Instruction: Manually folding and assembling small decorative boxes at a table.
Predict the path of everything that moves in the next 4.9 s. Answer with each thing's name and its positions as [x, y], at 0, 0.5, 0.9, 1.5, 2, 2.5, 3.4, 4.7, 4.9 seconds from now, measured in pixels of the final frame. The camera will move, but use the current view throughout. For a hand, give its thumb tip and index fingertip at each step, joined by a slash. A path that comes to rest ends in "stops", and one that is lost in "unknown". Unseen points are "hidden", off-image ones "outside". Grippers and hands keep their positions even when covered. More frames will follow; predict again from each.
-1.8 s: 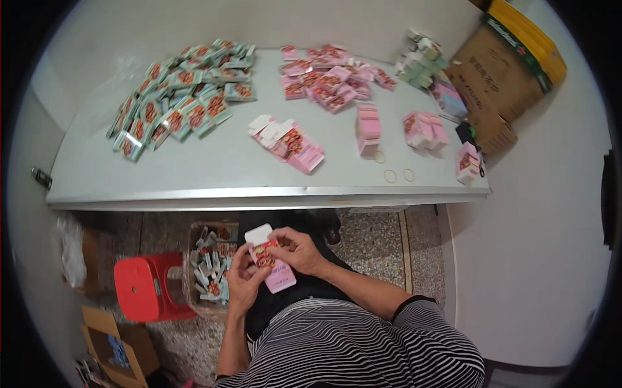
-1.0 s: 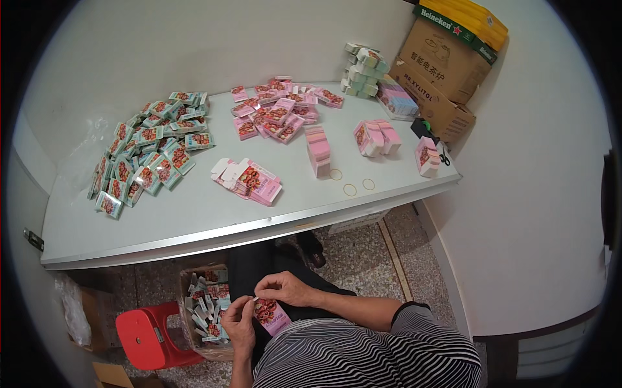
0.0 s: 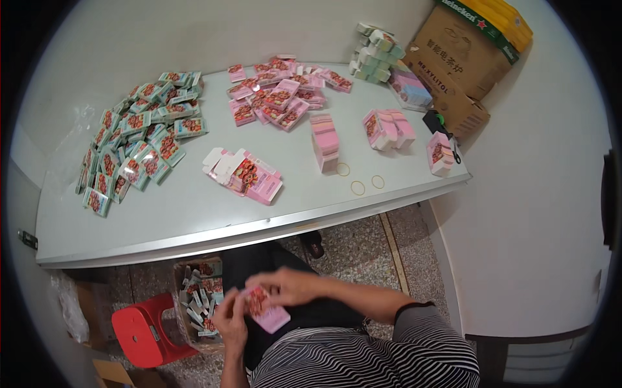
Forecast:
pink printed paper box: [265, 307] [265, 68] [265, 68] [265, 68] hidden hidden hidden hidden hidden
pink printed paper box: [256, 178] [249, 174] [241, 185] [248, 252] [248, 267] [255, 278] [268, 297] hidden hidden
pink printed paper box: hidden hidden hidden [254, 176] [254, 176] [254, 176] [254, 176] [252, 170] [243, 195]
left hand: [239, 299]/[234, 289] [241, 261]/[235, 250] [232, 253]/[219, 240] [249, 263]/[227, 246] [248, 273]/[225, 257] [251, 283]/[240, 267] [253, 288]/[252, 280] [248, 278]/[240, 266] [237, 273]/[222, 257]
right hand: [266, 304]/[247, 280] [245, 187]/[262, 143] [238, 210]/[249, 157] [243, 262]/[245, 234] [252, 265]/[248, 256] [258, 271]/[251, 257] [270, 279]/[264, 276] [248, 186]/[266, 148] [245, 222]/[258, 171]

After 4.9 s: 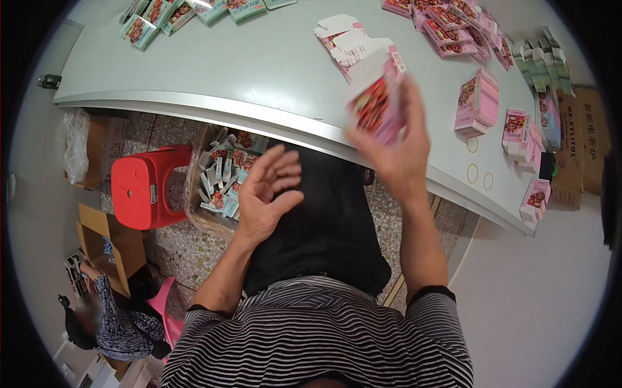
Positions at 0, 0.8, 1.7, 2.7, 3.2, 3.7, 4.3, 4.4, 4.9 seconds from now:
pink printed paper box: [377, 100] [313, 189] [313, 229] [312, 232] [312, 232] [312, 232] [313, 237] [313, 236] [342, 169]
left hand: [295, 184]/[284, 152] [304, 196]/[289, 159] [303, 216]/[306, 204] [303, 228]/[304, 209] [302, 225]/[303, 207] [301, 222]/[304, 206] [302, 227]/[305, 218] [303, 230]/[307, 218] [294, 201]/[289, 170]
right hand: [350, 132]/[405, 80] [320, 187]/[330, 154] [331, 207]/[323, 200] [323, 225]/[319, 208] [322, 223]/[318, 206] [325, 215]/[322, 211] [324, 224]/[321, 218] [323, 231]/[320, 220] [376, 148]/[370, 137]

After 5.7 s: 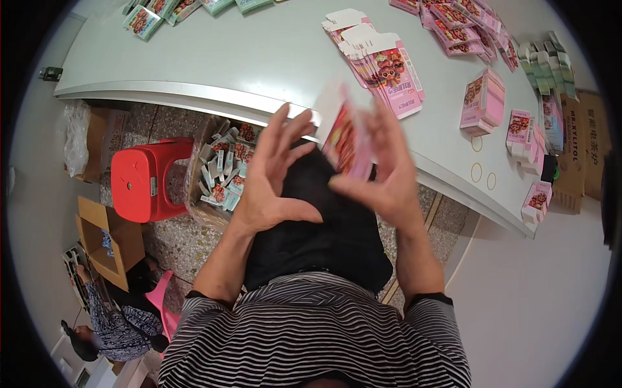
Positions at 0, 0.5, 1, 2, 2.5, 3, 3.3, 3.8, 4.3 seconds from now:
pink printed paper box: [344, 136] [317, 167] [312, 196] [312, 236] [311, 241] [309, 239] [310, 240] [309, 240] [307, 244]
left hand: [323, 219]/[285, 106] [310, 176]/[280, 138] [299, 203]/[299, 175] [300, 226]/[302, 213] [299, 236]/[303, 223] [300, 235]/[301, 221] [301, 235]/[303, 221] [302, 234]/[304, 222] [301, 228]/[304, 221]
right hand: [336, 182]/[374, 101] [322, 177]/[330, 149] [322, 190]/[321, 172] [325, 223]/[317, 215] [323, 229]/[316, 218] [318, 240]/[312, 226] [327, 226]/[319, 219] [326, 226]/[323, 219] [324, 237]/[322, 226]

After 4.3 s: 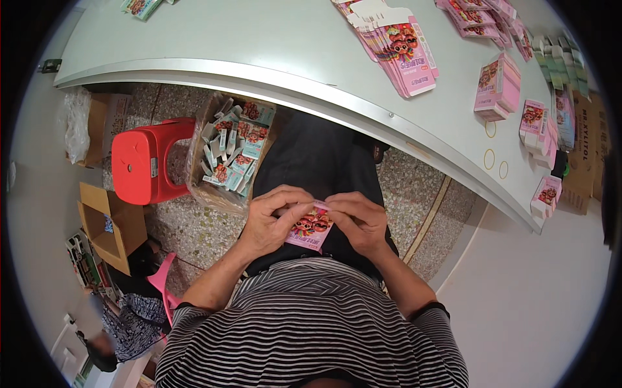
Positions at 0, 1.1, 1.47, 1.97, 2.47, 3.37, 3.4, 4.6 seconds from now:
pink printed paper box: [311, 226] [304, 218] [302, 223] [302, 212] [301, 211] [300, 211] [300, 210] hidden
pink printed paper box: [408, 50] [408, 50] [408, 50] [408, 50] [408, 50] [408, 50] [408, 50] [328, 135]
left hand: [305, 208]/[308, 201] [297, 180]/[306, 179] [299, 182]/[309, 181] [299, 185]/[304, 179] [305, 184]/[309, 178] [297, 178]/[301, 175] [296, 176]/[301, 174] [328, 212]/[322, 89]
right hand: [329, 218]/[327, 207] [328, 211]/[321, 196] [328, 208]/[323, 198] [336, 200]/[329, 194] [332, 202]/[327, 198] [322, 200]/[324, 189] [322, 198]/[324, 186] [317, 183]/[365, 101]

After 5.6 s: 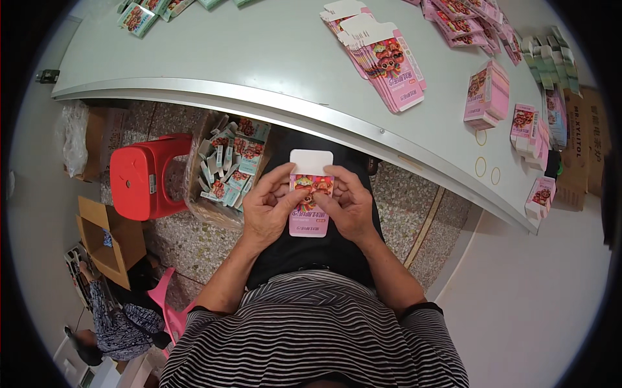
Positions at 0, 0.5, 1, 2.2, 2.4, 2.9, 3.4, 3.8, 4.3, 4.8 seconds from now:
pink printed paper box: [310, 196] [313, 234] [314, 245] [314, 254] [314, 255] [312, 255] [309, 255] [310, 256] hidden hidden
left hand: [301, 193]/[288, 160] [308, 222]/[303, 211] [304, 228]/[304, 214] [297, 238]/[305, 232] [302, 250]/[306, 238] [302, 250]/[305, 236] [301, 250]/[303, 238] [300, 248]/[302, 240] [301, 162]/[298, 138] [312, 161]/[306, 133]
right hand: [318, 198]/[325, 165] [326, 218]/[326, 211] [326, 226]/[320, 216] [328, 235]/[320, 231] [328, 244]/[320, 235] [330, 245]/[319, 235] [327, 249]/[319, 239] [322, 251]/[316, 239] [435, 52]/[457, 38] [383, 81]/[433, 47]

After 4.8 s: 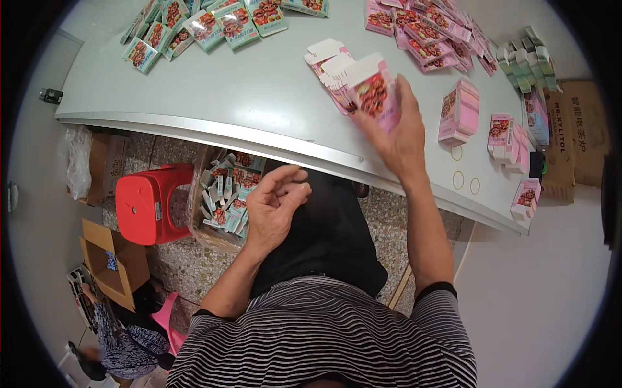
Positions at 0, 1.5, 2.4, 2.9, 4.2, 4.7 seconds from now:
pink printed paper box: [374, 94] [310, 220] [311, 228] [311, 229] [458, 15] hidden
left hand: [304, 190]/[298, 166] [295, 215]/[296, 191] [297, 203]/[299, 194] [298, 209]/[302, 205] [283, 180]/[276, 158] [303, 182]/[287, 150]
right hand: [361, 116]/[404, 80] [320, 207]/[319, 192] [323, 204]/[316, 198] [323, 207]/[316, 205] [410, 87]/[429, 70] [354, 119]/[398, 77]

